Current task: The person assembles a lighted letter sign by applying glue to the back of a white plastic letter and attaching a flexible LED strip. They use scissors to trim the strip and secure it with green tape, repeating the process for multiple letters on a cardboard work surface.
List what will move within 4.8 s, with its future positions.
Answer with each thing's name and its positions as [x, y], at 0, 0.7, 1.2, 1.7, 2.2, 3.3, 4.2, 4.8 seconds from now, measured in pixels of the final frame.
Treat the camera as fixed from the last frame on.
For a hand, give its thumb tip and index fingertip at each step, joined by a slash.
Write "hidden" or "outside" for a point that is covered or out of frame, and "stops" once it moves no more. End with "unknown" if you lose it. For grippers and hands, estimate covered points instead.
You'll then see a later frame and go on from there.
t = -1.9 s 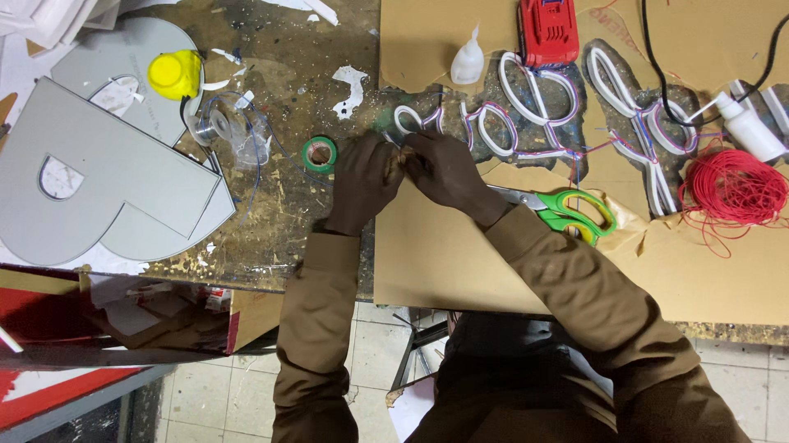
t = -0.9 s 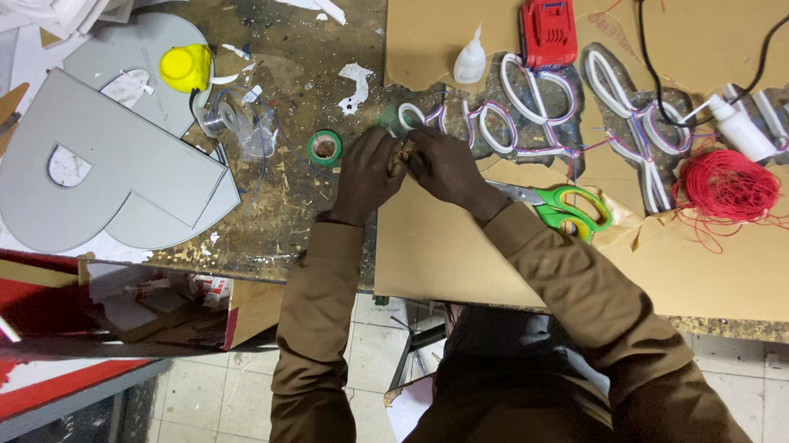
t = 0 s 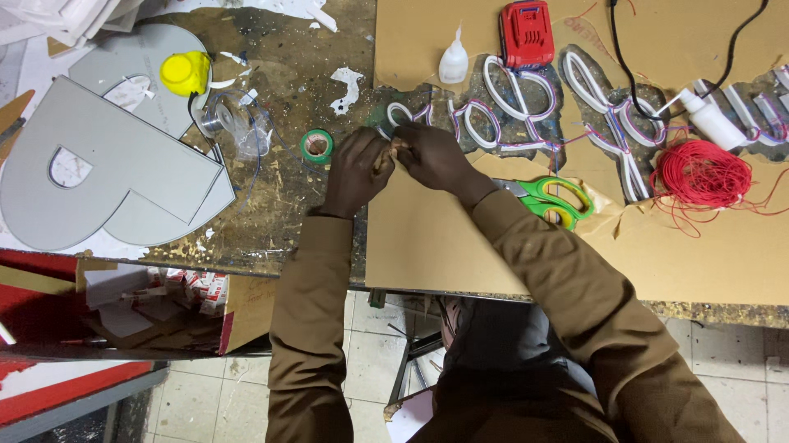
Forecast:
green-handled scissors: [528, 194] [528, 194] [528, 194] [528, 194] [528, 192] [462, 225] [439, 226] [423, 218]
small white strip piece: hidden hidden [386, 154] [385, 152] hidden [368, 166] stops
left hand: [385, 153]/[389, 149] [390, 151]/[387, 149] [369, 150]/[371, 149] [375, 151]/[380, 146] [370, 162]/[373, 159] [364, 166]/[369, 166] stops
right hand: [400, 152]/[393, 139] [398, 155]/[384, 135] [405, 156]/[389, 137] [404, 150]/[388, 133] [544, 203]/[541, 183] [486, 236]/[471, 210] [461, 233]/[443, 221] [438, 225]/[426, 212]

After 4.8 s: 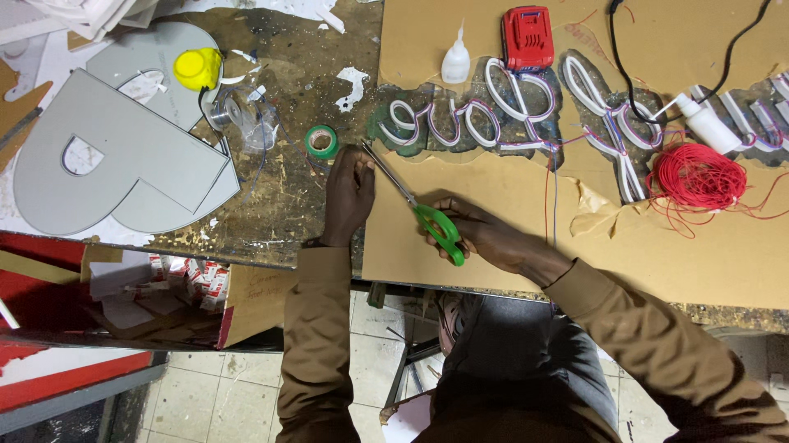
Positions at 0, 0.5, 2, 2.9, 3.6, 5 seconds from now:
green-handled scissors: [419, 212] [462, 187] [448, 192] stops
small white strip piece: [367, 161] hidden [348, 214] stops
left hand: [369, 162]/[371, 162] [357, 167]/[346, 147] [375, 129]/[380, 120] [366, 121]/[368, 120] [366, 120]/[379, 115] [366, 112]/[371, 120]
right hand: [433, 218]/[423, 207] [485, 217]/[477, 177] [392, 138]/[396, 136] [386, 131]/[391, 129] [387, 133]/[391, 128] [379, 121]/[383, 120]

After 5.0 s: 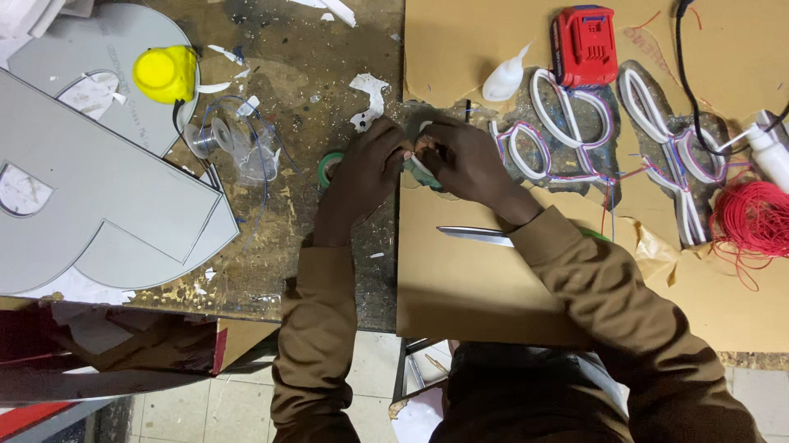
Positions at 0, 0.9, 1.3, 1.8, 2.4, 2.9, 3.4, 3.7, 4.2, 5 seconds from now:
left hand: [410, 146]/[414, 153] [408, 154]/[408, 157] [407, 163]/[406, 161] [407, 159]/[412, 160] [415, 161]/[420, 137] [412, 159]/[411, 135] [415, 161]/[411, 158] [402, 163]/[418, 151] [407, 159]/[419, 160] [406, 129]/[398, 131]
right hand: [420, 151]/[424, 148] [427, 154]/[411, 135] [427, 160]/[408, 132] [425, 151]/[403, 129] [419, 150]/[420, 127] [422, 158]/[421, 146] [412, 147]/[407, 142] [440, 135]/[435, 118] [448, 146]/[444, 124] [457, 150]/[448, 130]

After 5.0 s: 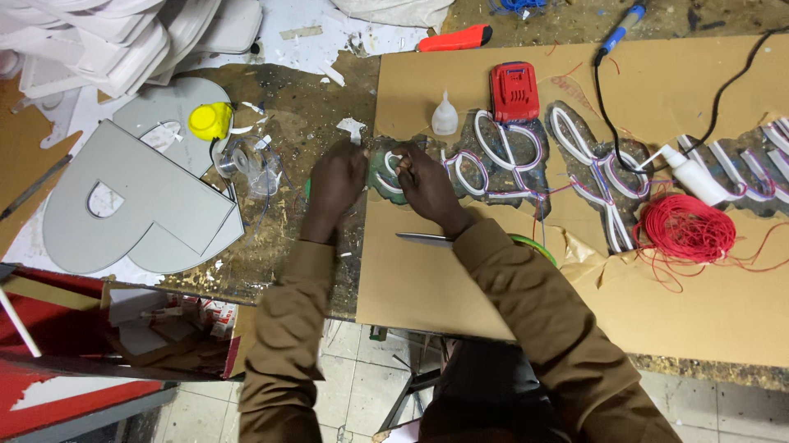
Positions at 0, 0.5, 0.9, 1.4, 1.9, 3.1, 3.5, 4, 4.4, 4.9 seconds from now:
green-handled scissors: [449, 241] [449, 241] [449, 241] [449, 241] [481, 245] [565, 176] stops
left hand: [365, 153]/[363, 157] [375, 176]/[384, 172] [375, 167]/[369, 170] [360, 177]/[371, 163] [366, 172]/[371, 168] [372, 168]/[369, 172] [359, 174]/[370, 164] [369, 174]/[375, 170] [376, 167]/[375, 170] [366, 175]/[377, 161]
right hand: [402, 168]/[394, 153] [401, 167]/[395, 151] [400, 167]/[392, 150] [419, 184]/[415, 162] [455, 255]/[452, 231] [528, 191]/[523, 160] [526, 185]/[521, 162] stops

